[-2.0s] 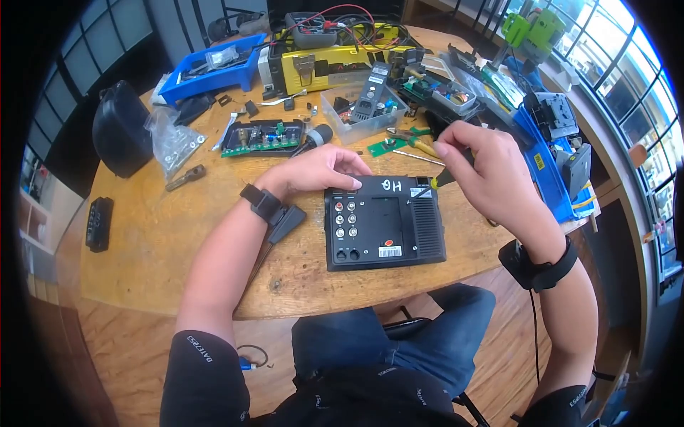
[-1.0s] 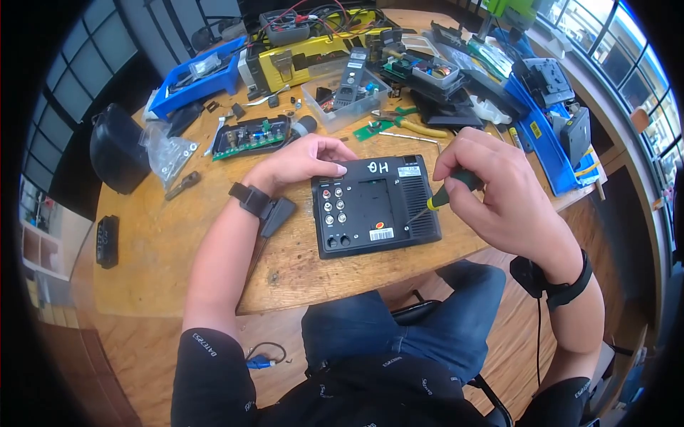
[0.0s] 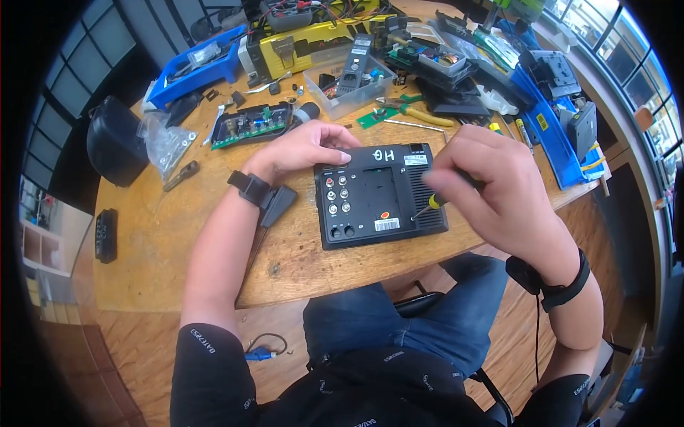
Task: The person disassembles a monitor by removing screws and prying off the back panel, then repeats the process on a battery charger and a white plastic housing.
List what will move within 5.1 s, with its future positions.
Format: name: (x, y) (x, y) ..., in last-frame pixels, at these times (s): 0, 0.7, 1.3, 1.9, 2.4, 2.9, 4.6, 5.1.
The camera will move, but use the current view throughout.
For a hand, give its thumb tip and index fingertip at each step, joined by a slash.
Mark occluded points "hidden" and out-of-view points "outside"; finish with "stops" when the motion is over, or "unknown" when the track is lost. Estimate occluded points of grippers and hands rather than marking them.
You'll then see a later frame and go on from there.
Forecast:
green and yellow screwdriver: (442, 195) (440, 192) (433, 175) (430, 163) (441, 176) (443, 174) (443, 185) (436, 181)
left hand: (348, 161)/(359, 151) (347, 160)/(359, 150) (424, 183)/(451, 141) (431, 180)/(462, 123) (446, 169)/(478, 140) (455, 196)/(477, 144) (436, 210)/(476, 169) (432, 204)/(467, 167)
right hand: (445, 185)/(444, 171) (446, 179)/(443, 159) (446, 167)/(445, 135) (455, 175)/(452, 149) (452, 182)/(448, 153) (453, 181)/(449, 154) unknown

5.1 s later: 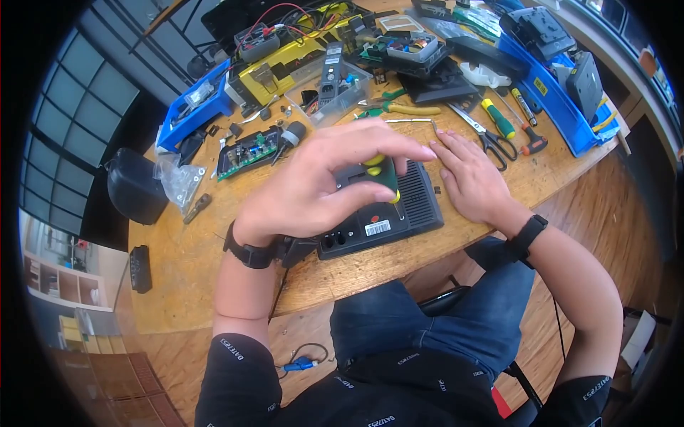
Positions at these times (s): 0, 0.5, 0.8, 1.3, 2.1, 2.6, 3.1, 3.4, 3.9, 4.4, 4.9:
green and yellow screwdriver: (388, 180) (391, 174) (398, 181) (396, 179) (419, 177) (444, 151) (385, 140) (338, 145) (313, 152) (306, 157) (303, 157)
left hand: (389, 205)/(421, 158) (406, 199)/(410, 139) (404, 211)/(397, 170) (379, 183)/(369, 168) (379, 183)/(389, 175) (375, 180)/(385, 171) (312, 131)/(315, 141) (283, 130)/(286, 147) stops
right hand: (446, 170)/(438, 143) (448, 171)/(439, 146) (405, 133)/(403, 101) (391, 163)/(382, 156) (401, 173)/(389, 156) (438, 117)/(422, 106) (378, 120)/(375, 101) (333, 125)/(328, 113) (308, 126)/(305, 119) (300, 142)/(295, 129) (299, 141)/(286, 130)

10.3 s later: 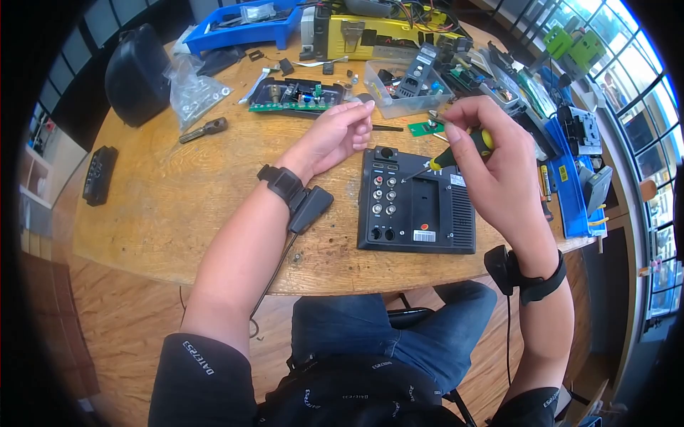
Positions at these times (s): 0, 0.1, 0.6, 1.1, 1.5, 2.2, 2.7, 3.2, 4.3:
green and yellow screwdriver: (447, 156) (445, 155) (445, 153) (445, 156) (446, 154) (450, 213) (449, 215) (445, 220) (442, 218)
right hand: (454, 142)/(453, 119) (453, 139)/(455, 118) (450, 135)/(454, 123) (452, 140)/(452, 125) (461, 135)/(454, 122) (468, 203)/(461, 192) (466, 205)/(460, 194) (450, 211)/(443, 199) (449, 216)/(445, 191)

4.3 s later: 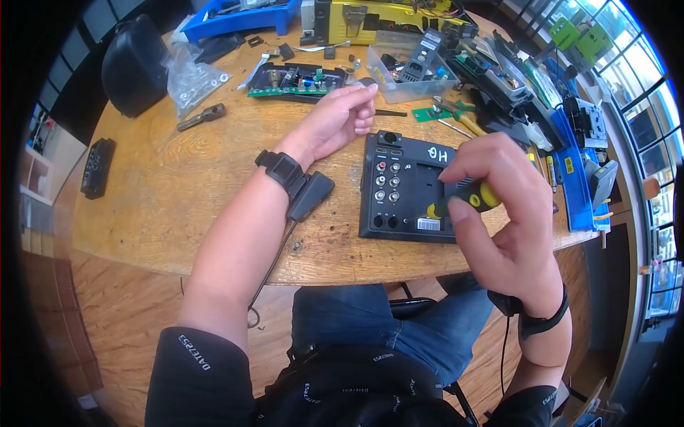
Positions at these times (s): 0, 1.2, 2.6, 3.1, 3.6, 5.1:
green and yellow screwdriver: (450, 205) (456, 211) (457, 209) (456, 207) (455, 206) (506, 173)
right hand: (457, 203)/(454, 176) (458, 213)/(455, 187) (464, 210)/(454, 183) (472, 214)/(456, 188) (452, 222)/(455, 188) (514, 182)/(515, 171)

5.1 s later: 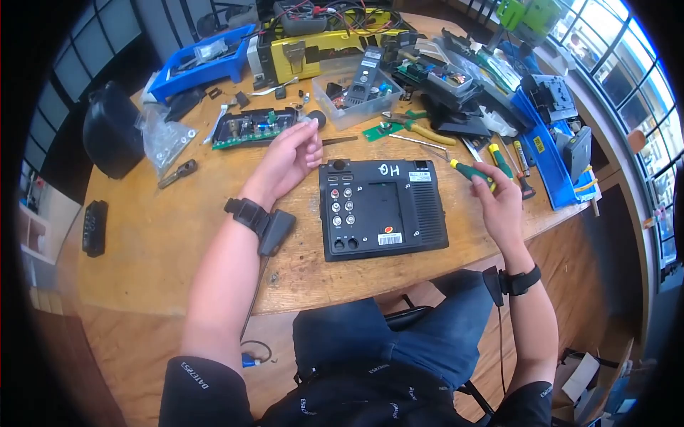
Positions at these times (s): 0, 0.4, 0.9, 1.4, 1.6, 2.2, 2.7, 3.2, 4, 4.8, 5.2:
green and yellow screwdriver: (466, 171) (458, 184) stops
left hand: (314, 121)/(310, 139) (314, 121)/(311, 139) (357, 152)/(348, 157) (361, 193)/(356, 186) (362, 190)/(354, 181) (385, 194)/(375, 189) (377, 199)/(372, 191) (386, 185)/(382, 178) (415, 188)/(400, 179) (417, 184)/(399, 178) (399, 219)/(383, 211)
right hand: (475, 178)/(475, 166) (460, 196)/(460, 178) stops

